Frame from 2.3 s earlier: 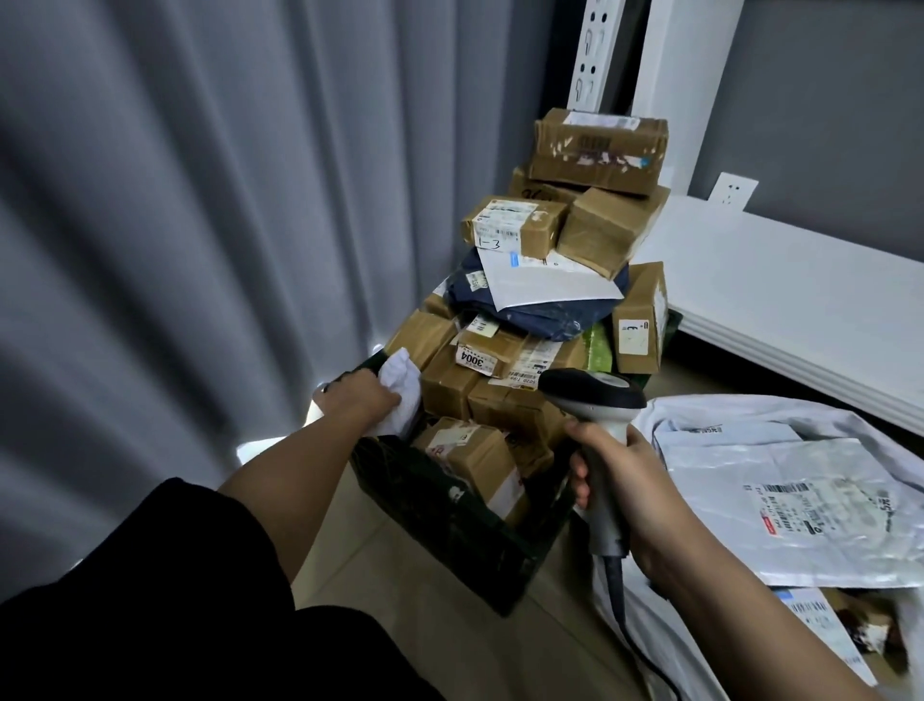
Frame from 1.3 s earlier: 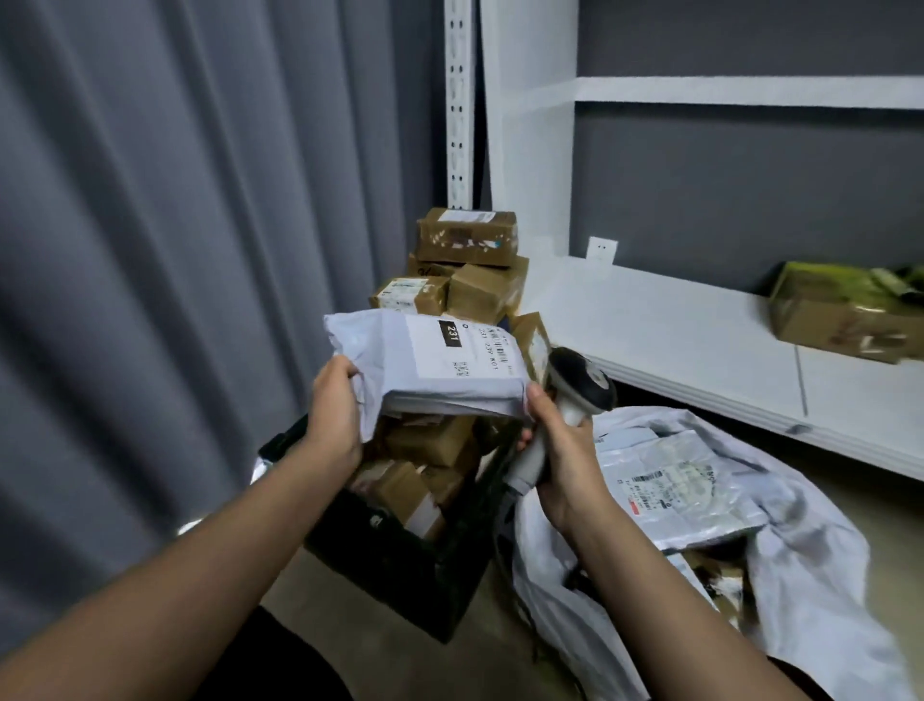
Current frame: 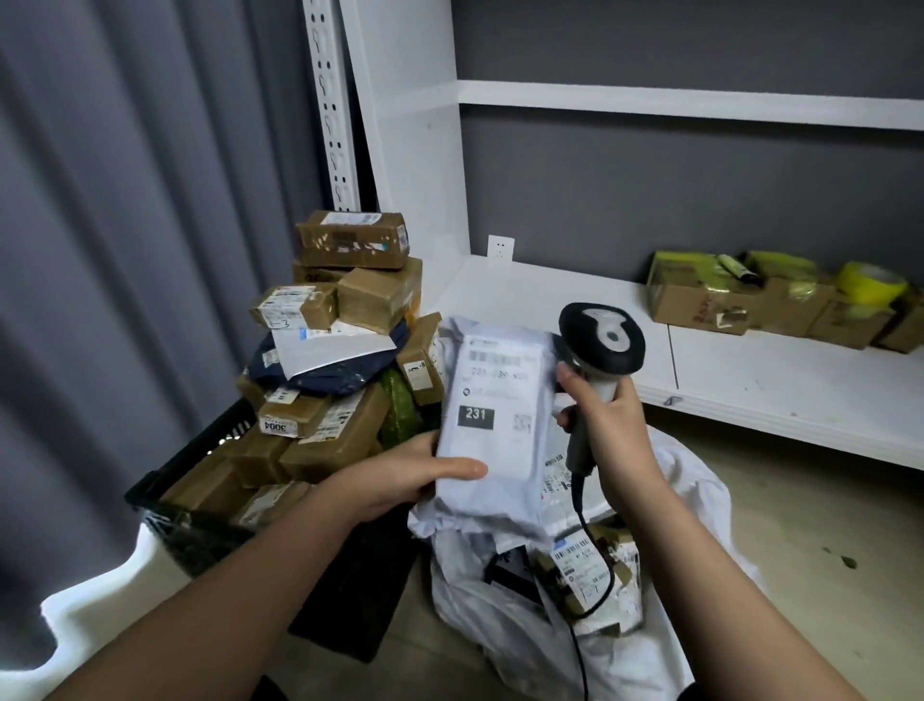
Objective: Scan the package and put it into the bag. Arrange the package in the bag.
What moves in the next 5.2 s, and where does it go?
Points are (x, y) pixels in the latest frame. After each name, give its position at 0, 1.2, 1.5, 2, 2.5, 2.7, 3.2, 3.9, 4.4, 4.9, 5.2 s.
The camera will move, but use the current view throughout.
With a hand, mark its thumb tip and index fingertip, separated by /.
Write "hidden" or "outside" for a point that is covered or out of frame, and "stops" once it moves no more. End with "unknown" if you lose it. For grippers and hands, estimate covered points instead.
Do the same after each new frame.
handheld barcode scanner: (596, 373) (532, 404) (679, 400) (823, 489) (748, 591) (729, 587) (813, 518) (813, 540) (796, 574) (833, 518) outside
pale gray mailer marked 231: (494, 426) (431, 400) (491, 438) (660, 571) (649, 556) (645, 552) (670, 530) (662, 568) (662, 568) hidden hidden
large white woven sack: (592, 571) (592, 571) (592, 571) (592, 571) (592, 535) (582, 533) (642, 530) (630, 539) (596, 542) (628, 518) (657, 480)
left hand: (489, 471)/(493, 443) (450, 426)/(442, 406) (495, 477)/(471, 452) (661, 583)/(624, 521) (652, 574)/(619, 523) (647, 571)/(612, 515) (671, 531)/(637, 493) (573, 525)/(576, 522) (470, 525)/(444, 526) (482, 437)/(478, 445) (456, 317)/(454, 325)
right hand: (557, 367)/(571, 365) (501, 405)/(516, 416) (646, 394)/(658, 405) (783, 484)/(793, 494) (717, 597)/(743, 590) (703, 595)/(726, 589) (788, 536)/(800, 512) (790, 552)/(806, 540) (763, 588)/(789, 574) (792, 523)/(822, 510) (901, 415)/outside

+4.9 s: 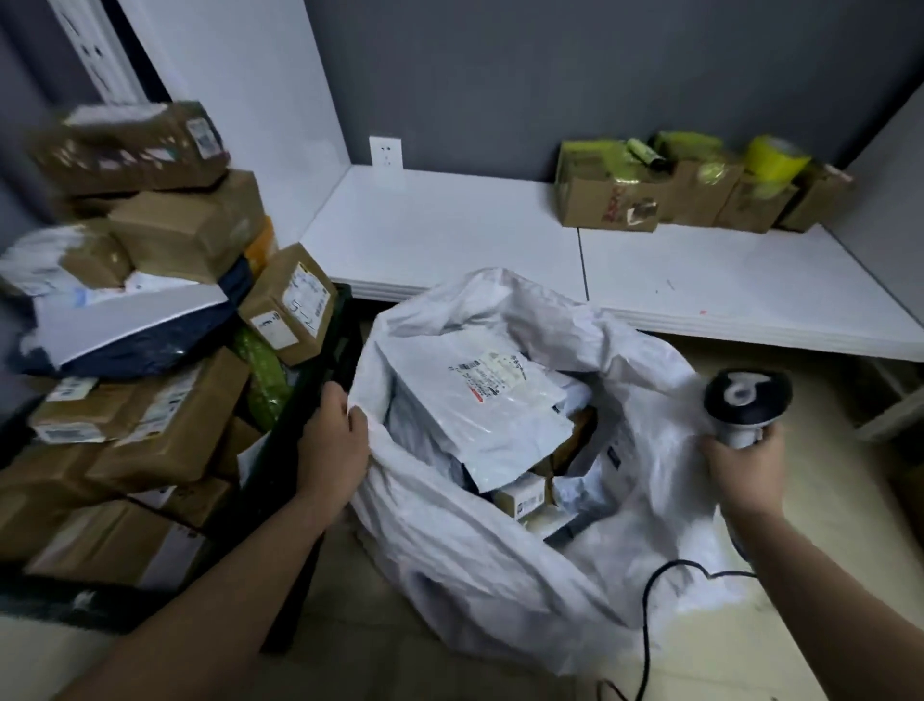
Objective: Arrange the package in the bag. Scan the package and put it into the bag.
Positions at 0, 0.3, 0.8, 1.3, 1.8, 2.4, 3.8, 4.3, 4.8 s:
handheld barcode scanner: (742, 428) (875, 281) (797, 369) (838, 358) (505, 282) (238, 358) (198, 113) (222, 171) (334, 237)
large white woven sack: (527, 477) (541, 440) (532, 471) (529, 496) (519, 559) (518, 472) stops
brown box with leaf print: (130, 147) (130, 147) (130, 147) (130, 147) (130, 147) (130, 147) (146, 152) (110, 252) (211, 366)
left hand: (351, 402)/(344, 415) (250, 251)/(250, 263) (284, 368)/(242, 341) (448, 533)/(466, 532) (349, 561)/(392, 490) (20, 383)/outside (15, 114)/(34, 137) outside outside/(60, 449)
right hand: (703, 439)/(732, 420) (822, 311)/(870, 273) (765, 392)/(799, 374) (786, 378)/(801, 364) (434, 305)/(437, 292) (204, 382)/(216, 375) (162, 123)/(184, 98) (165, 190)/(185, 149) (233, 255)/(294, 248)

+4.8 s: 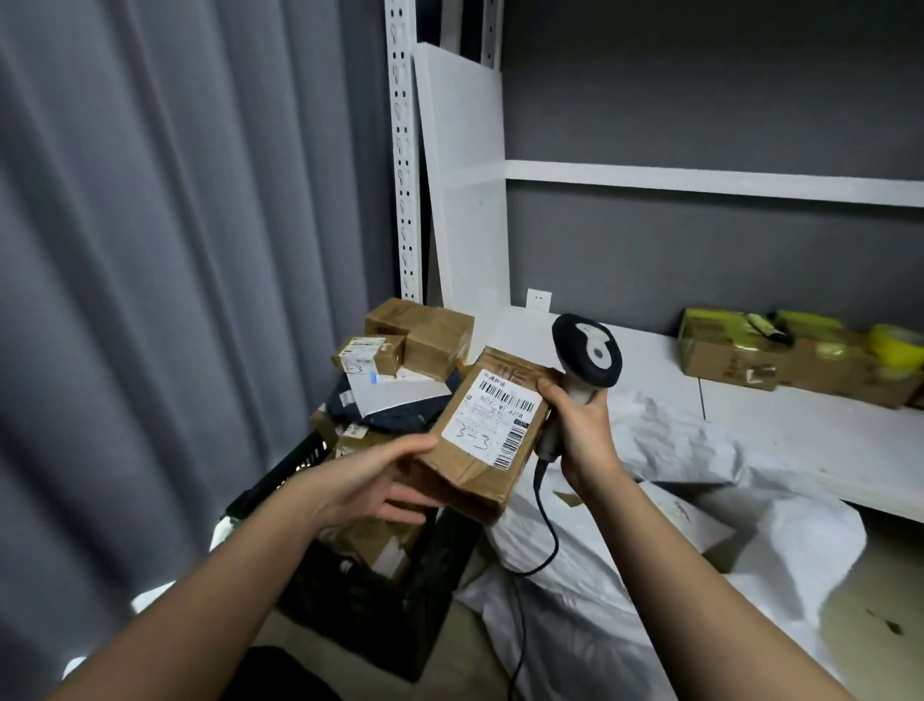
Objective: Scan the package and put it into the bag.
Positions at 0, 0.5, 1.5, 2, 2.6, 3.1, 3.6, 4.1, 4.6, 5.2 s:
handheld barcode scanner: (580, 379) (574, 430) (552, 453) (559, 454) (740, 440) (719, 442) (521, 422) (453, 382) (479, 391) (586, 420)
brown box with leaf print: (488, 431) (481, 415) (471, 408) (475, 410) (605, 450) (587, 505) stops
small brown box marked 1-3: (370, 356) (370, 356) (370, 356) (370, 356) (370, 356) (370, 356) (370, 356) (376, 349) (367, 353) (505, 408)
left hand: (447, 449)/(455, 452) (475, 465)/(452, 454) (478, 459)/(460, 445) (481, 460)/(468, 446) (617, 458)/(582, 432) (584, 486)/(579, 482) (386, 428)/(362, 399) (398, 356)/(346, 331) (396, 369)/(337, 337) (545, 450)/(474, 373)
right hand: (538, 381)/(553, 379) (552, 447)/(556, 441) (529, 463)/(535, 471) (535, 462)/(546, 463) (714, 429)/(722, 433) (694, 432)/(700, 437) (498, 419)/(508, 421) (437, 381)/(443, 383) (449, 394)/(458, 395) (538, 409)/(561, 405)

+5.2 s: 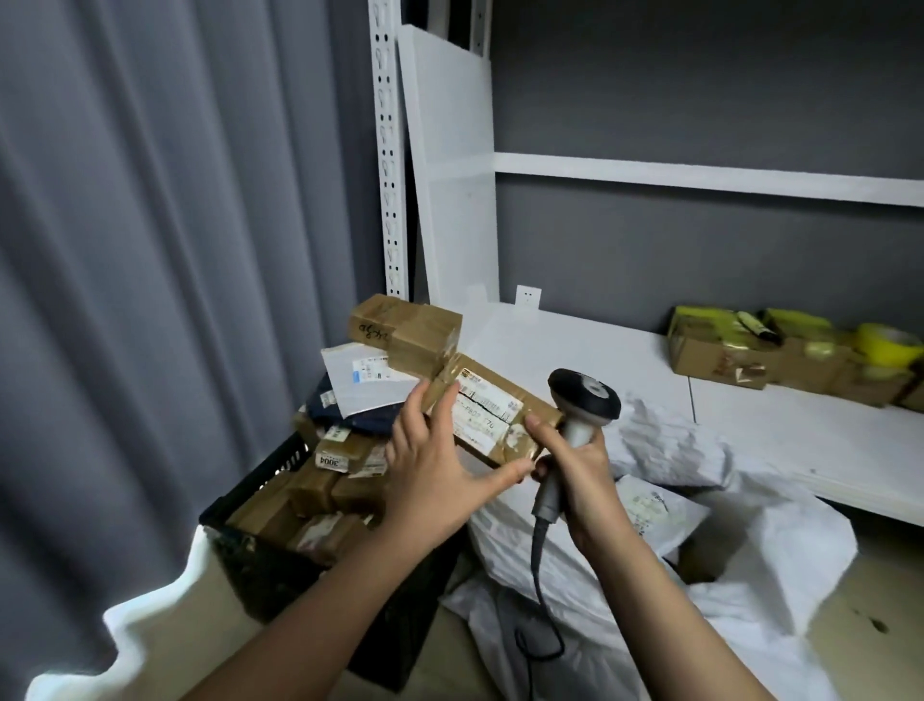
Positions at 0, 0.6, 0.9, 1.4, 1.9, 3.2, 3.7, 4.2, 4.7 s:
handheld barcode scanner: (576, 426) (597, 474) (604, 450) (546, 467) (546, 472) (815, 460) (650, 442) (483, 402) (504, 398)
small brown box marked 1-3: (491, 413) (524, 470) (511, 450) (464, 414) (456, 414) (665, 544) (672, 550) (678, 556) (678, 556)
left hand: (532, 461)/(458, 377) (489, 479)/(476, 433) (478, 439)/(467, 428) (446, 426)/(437, 424) (438, 426)/(430, 425) (677, 558)/(655, 513) (501, 421)/(497, 415) (390, 382)/(346, 349) (447, 348)/(398, 319)
right hand: (526, 415)/(549, 410) (562, 441)/(562, 463) (577, 437)/(577, 439) (524, 474)/(540, 493) (520, 477)/(544, 501) (789, 437)/(791, 445) (629, 425)/(630, 434) (468, 393)/(476, 399) (488, 391)/(496, 395)

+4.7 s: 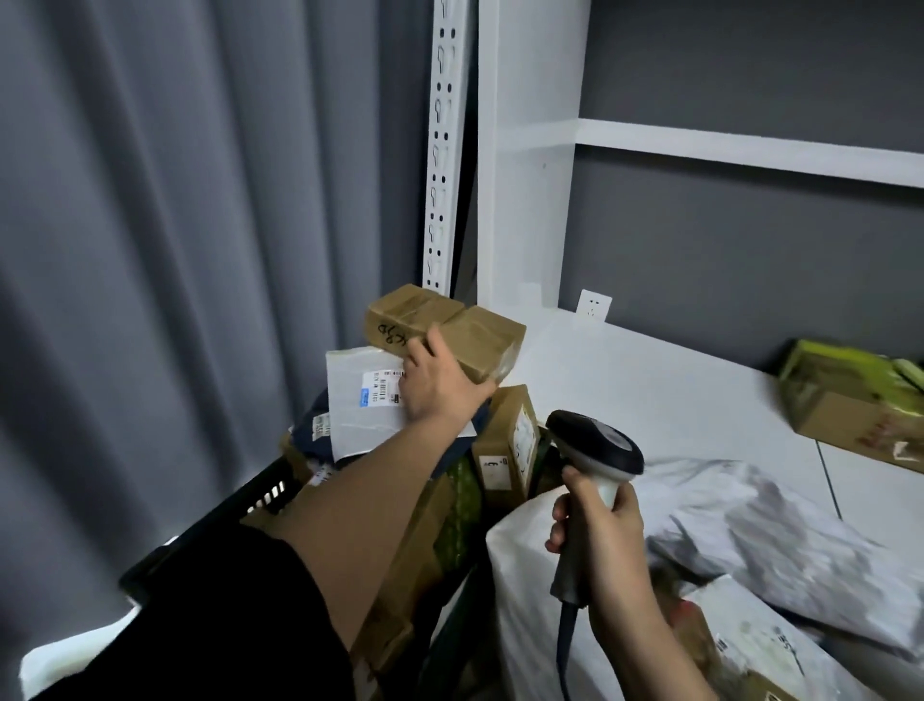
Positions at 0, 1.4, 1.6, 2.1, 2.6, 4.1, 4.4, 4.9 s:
handheld barcode scanner: (591, 483) (859, 669) outside outside outside outside outside (590, 545)
brown box marked 7936: (481, 347) (578, 522) (525, 508) (508, 507) (511, 509) (796, 700) stops
left hand: (498, 376)/(432, 325) (589, 661)/(528, 581) (560, 636)/(493, 563) (539, 613)/(483, 561) (541, 610)/(498, 559) (846, 672)/(747, 579) (638, 587)/(622, 562) (350, 447)/(324, 454)
right hand: (564, 466)/(576, 474) (789, 639)/(789, 639) outside outside outside outside outside (553, 533)/(567, 535)

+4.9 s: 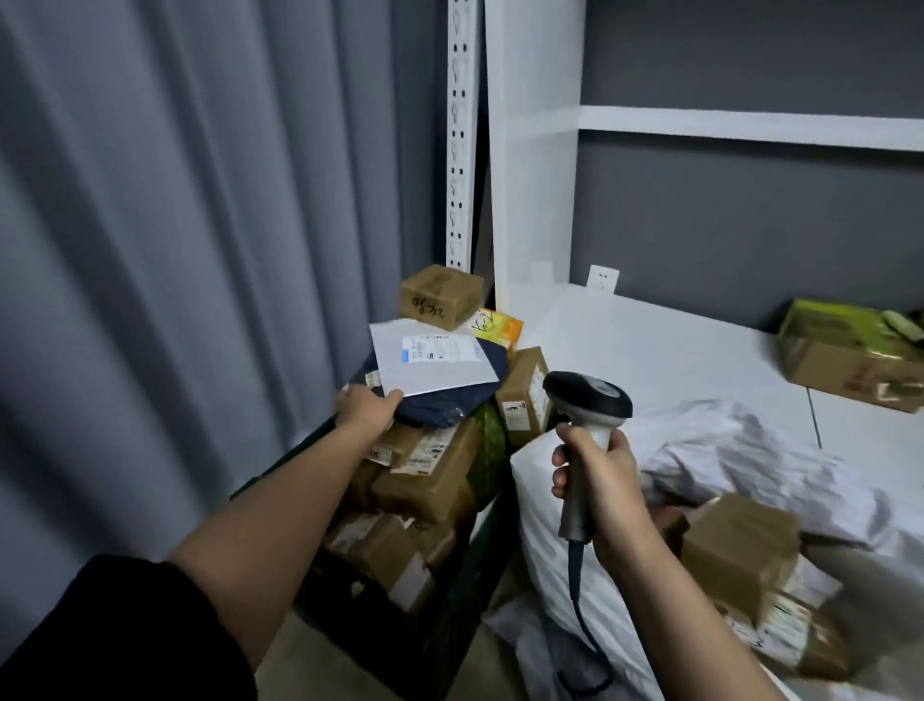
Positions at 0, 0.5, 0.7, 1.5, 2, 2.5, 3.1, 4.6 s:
handheld barcode scanner: (585, 432) (595, 440) (600, 448) (636, 467) (639, 478) (762, 473) (664, 510) outside
white bubble mailer with blue label: (432, 357) (426, 359) (420, 375) (389, 394) (493, 432) (564, 415) (530, 391) (889, 594)
small brown box with handwritten digits: (442, 295) (442, 295) (435, 309) (419, 345) stops
left hand: (400, 390)/(379, 398) (401, 392)/(401, 393) (391, 410)/(392, 410) (317, 396)/(328, 398) (414, 482)/(426, 458) (496, 456)/(500, 439) (501, 440)/(499, 420) (773, 530)/(767, 496)
right hand: (558, 425)/(569, 428) (566, 432)/(581, 433) (571, 437)/(580, 439) (603, 454)/(601, 455) (594, 456)/(603, 450) (707, 461)/(730, 452) (616, 501)/(640, 543) outside

